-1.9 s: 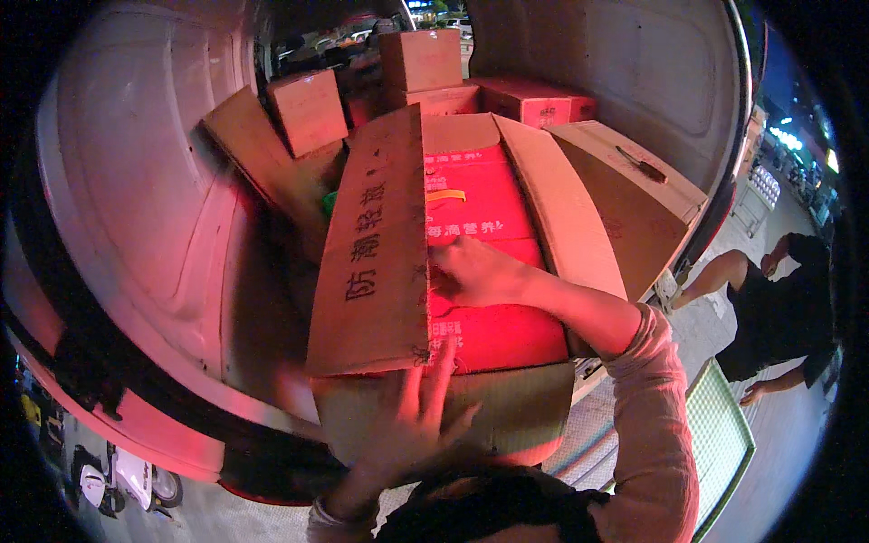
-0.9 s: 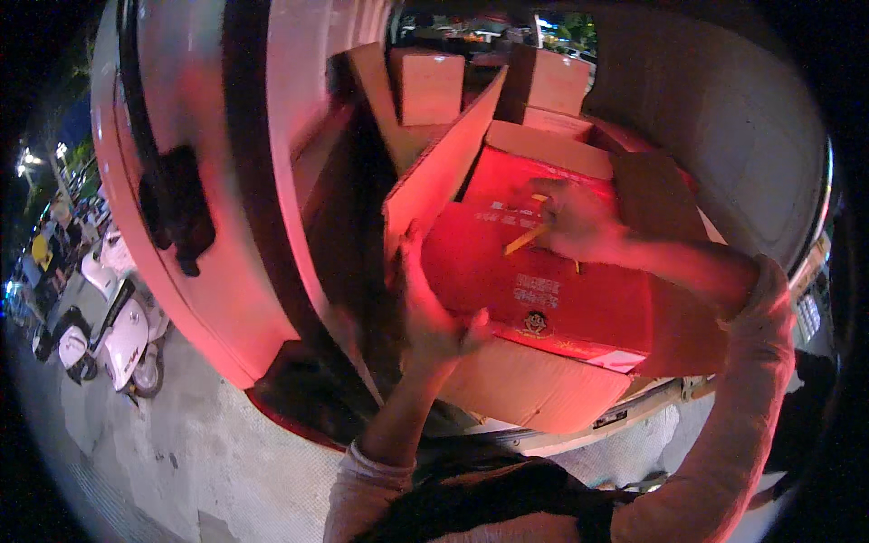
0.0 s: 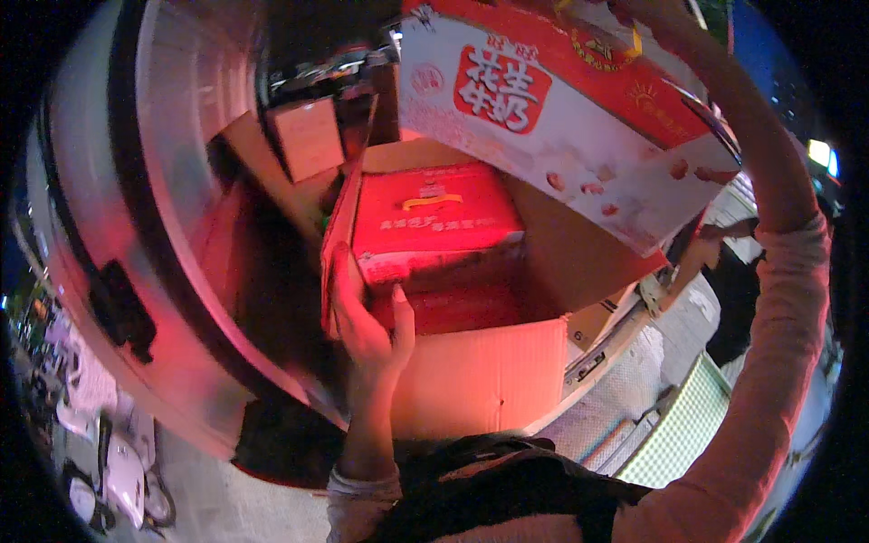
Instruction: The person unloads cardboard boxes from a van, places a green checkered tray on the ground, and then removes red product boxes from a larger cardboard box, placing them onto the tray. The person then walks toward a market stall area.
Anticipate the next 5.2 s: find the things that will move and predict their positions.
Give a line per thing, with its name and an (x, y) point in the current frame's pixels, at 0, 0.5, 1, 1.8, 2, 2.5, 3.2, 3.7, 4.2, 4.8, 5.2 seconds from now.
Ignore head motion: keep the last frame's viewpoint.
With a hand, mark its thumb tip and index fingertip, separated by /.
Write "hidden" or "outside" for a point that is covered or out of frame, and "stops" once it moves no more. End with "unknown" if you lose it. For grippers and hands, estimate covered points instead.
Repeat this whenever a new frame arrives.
red peanut milk gift box with yellow handle: (563, 115) (710, 327) (698, 490) (642, 530) (647, 523) (639, 528) (665, 541) outside outside outside outside
large open cardboard carton with flaps: (462, 285) (493, 272) (507, 301) (577, 321) (564, 317) (582, 312) (533, 301) (508, 314) (504, 305) (551, 293) (504, 276)
left hand: (403, 287)/(350, 252) (440, 315)/(402, 272) (471, 319)/(447, 268) (579, 324)/(593, 286) (568, 321)/(578, 287) (576, 319)/(588, 290) (534, 288)/(533, 267) (518, 266)/(520, 247) (510, 270)/(512, 252) (567, 309)/(559, 280) (596, 352)/(602, 299)
right hand: outside (752, 277)/(756, 246) (718, 496)/(717, 489) outside (650, 539)/(653, 535) (642, 537)/(640, 538) outside outside outside outside (704, 391)/(705, 380)

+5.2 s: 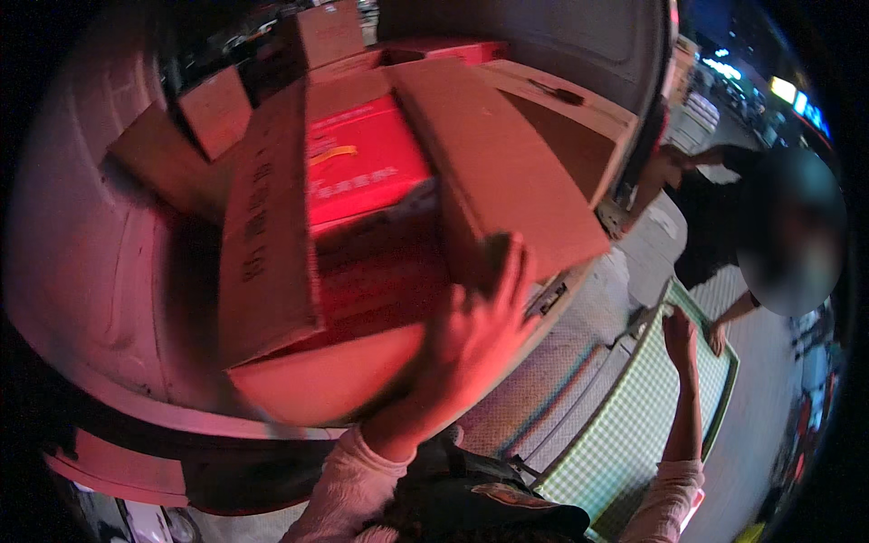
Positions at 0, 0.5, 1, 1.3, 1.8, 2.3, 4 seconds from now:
red peanut milk gift box with yellow handle: (364, 166) (364, 166) (343, 174) (299, 198) (283, 167) (542, 131) (596, 474)
large open cardboard carton with flaps: (387, 244) (377, 237) (354, 241) (327, 257) (341, 284) (355, 247) (376, 202)
left hand: (522, 315)/(518, 252) (503, 290)/(513, 252) (497, 297)/(498, 266) (505, 307)/(506, 269) (500, 297)/(495, 251) (503, 298)/(498, 251) (499, 289)/(498, 250)
right hand: (668, 325)/(668, 313) (364, 168)/(349, 151) (300, 158)/(290, 142) (288, 157)/(277, 142) (271, 47)/(258, 34) outside (601, 476)/(600, 471)

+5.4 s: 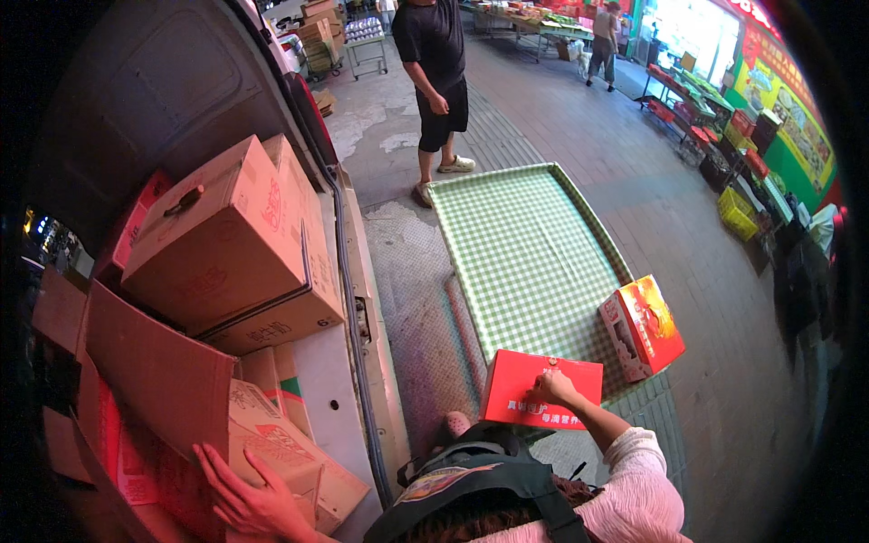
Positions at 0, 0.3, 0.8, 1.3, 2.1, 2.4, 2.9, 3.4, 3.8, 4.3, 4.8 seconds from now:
red peanut milk gift box with yellow handle: (542, 390) (542, 390) (541, 391) (542, 382) (474, 315) (450, 271) (425, 212) (402, 181) (349, 106) (200, 139) (156, 213)
large open cardboard carton with flaps: (176, 428) (179, 426) (176, 427) (181, 440) (181, 473) stops
small hooked knife with wooden handle: (183, 201) (183, 201) (183, 201) (183, 201) (183, 201) (183, 201) (177, 203) (177, 228) (183, 227) (190, 244) (276, 325)
left hand: (240, 455)/(202, 444) (241, 457)/(204, 446) (238, 458)/(203, 445) (255, 454)/(219, 442) (289, 285)/(261, 273) (220, 247)/(204, 238) (210, 187)/(197, 190) (199, 205)/(189, 209) (196, 210)/(191, 215) (207, 219)/(199, 227) (279, 317)/(270, 321)
right hand: (529, 393)/(539, 389) (531, 392)/(541, 389) (531, 390)/(543, 389) (536, 379)/(553, 381) (476, 263)/(489, 280) (447, 222)/(461, 236) (420, 168)/(430, 177) (389, 153)/(400, 157) (334, 60)/(329, 63) (161, 89)/(158, 94) (107, 183)/(105, 184)

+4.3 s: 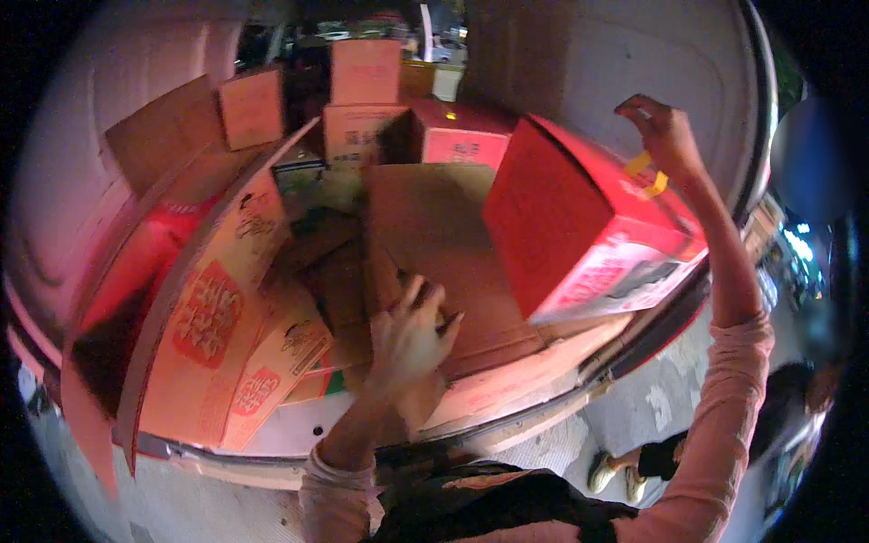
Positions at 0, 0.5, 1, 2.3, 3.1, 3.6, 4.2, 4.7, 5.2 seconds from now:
red peanut milk gift box with yellow handle: outside outside outside outside outside outside outside (543, 276) (529, 257)
red peanut milk gift box with yellow handle: (591, 224) (477, 186) (480, 173) stops
small hooked knife with wooden handle: (414, 292) (330, 437) (398, 510) outside outside (350, 518) hidden hidden hidden
left hand: (455, 312)/(441, 302) (344, 439)/(332, 433) (403, 503)/(393, 502) outside outside outside outside/(466, 523) (487, 365)/(473, 278) (441, 358)/(405, 316)
right hand: (634, 112)/(625, 110) (476, 90)/(477, 87) (406, 337)/(363, 347) outside unknown

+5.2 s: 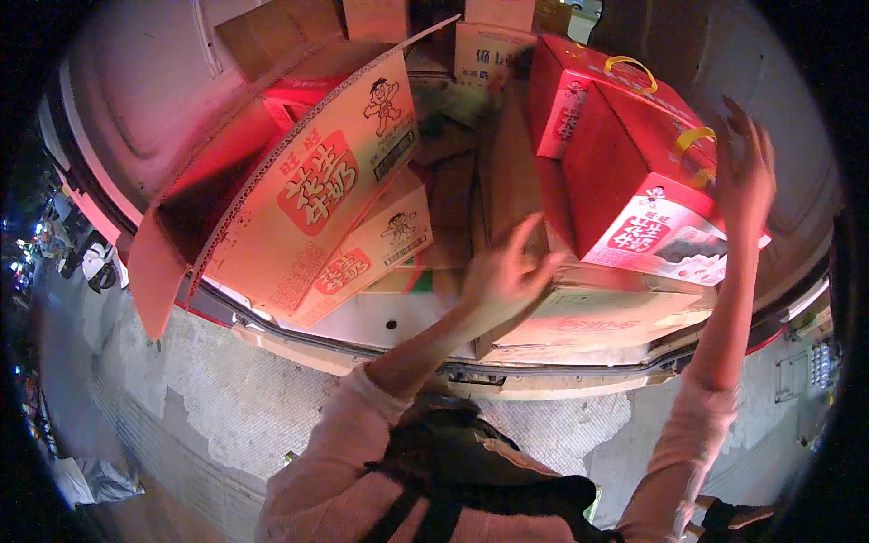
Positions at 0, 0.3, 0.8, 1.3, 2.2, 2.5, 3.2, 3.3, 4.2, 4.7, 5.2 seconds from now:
red peanut milk gift box with yellow handle: (649, 193) (671, 209) (671, 209) (671, 209) (671, 209) hidden hidden hidden hidden hidden hidden
small hooked knife with wooden handle: hidden hidden hidden hidden hidden hidden (667, 428) (665, 437) (645, 511) outside hidden
left hand: (547, 263)/(522, 211) (350, 238)/(317, 202) (342, 233)/(340, 214) (463, 429)/(473, 420) (579, 455)/(582, 451) (620, 420)/(621, 418) (667, 430)/(667, 428) (674, 427)/(673, 423) (688, 466)/(688, 463) (700, 510)/(700, 510) outside
right hand: (725, 142)/(732, 119) (589, 438)/(592, 432) (524, 467)/(533, 460) (418, 506)/(427, 509) (538, 512)/(539, 513) (555, 485)/(549, 487) outside outside outside (638, 542)/(630, 540) (694, 542)/(699, 536)

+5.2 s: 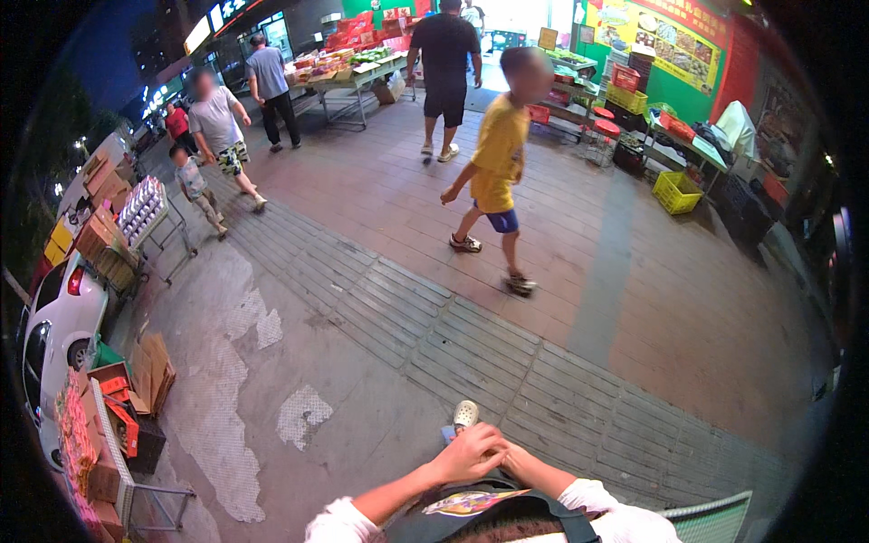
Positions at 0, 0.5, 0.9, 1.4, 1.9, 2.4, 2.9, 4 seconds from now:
small hooked knife with wooden handle: hidden hidden hidden (538, 293) (560, 234) (572, 194) (568, 178) (549, 136)
left hand: (506, 457)/(510, 447) (660, 136)/(693, 157) (570, 91)/(594, 90) (470, 53)/(468, 45) (545, 81)/(540, 75) (500, 143)/(491, 136) (495, 161)/(489, 165) (503, 127)/(502, 131)
right hand: (464, 430)/(454, 439) (514, 360)/(510, 369) (528, 340)/(533, 346) (534, 293)/(539, 301) (558, 262)/(560, 271) (569, 194)/(571, 197) (563, 176)/(566, 182) (548, 136)/(550, 139)

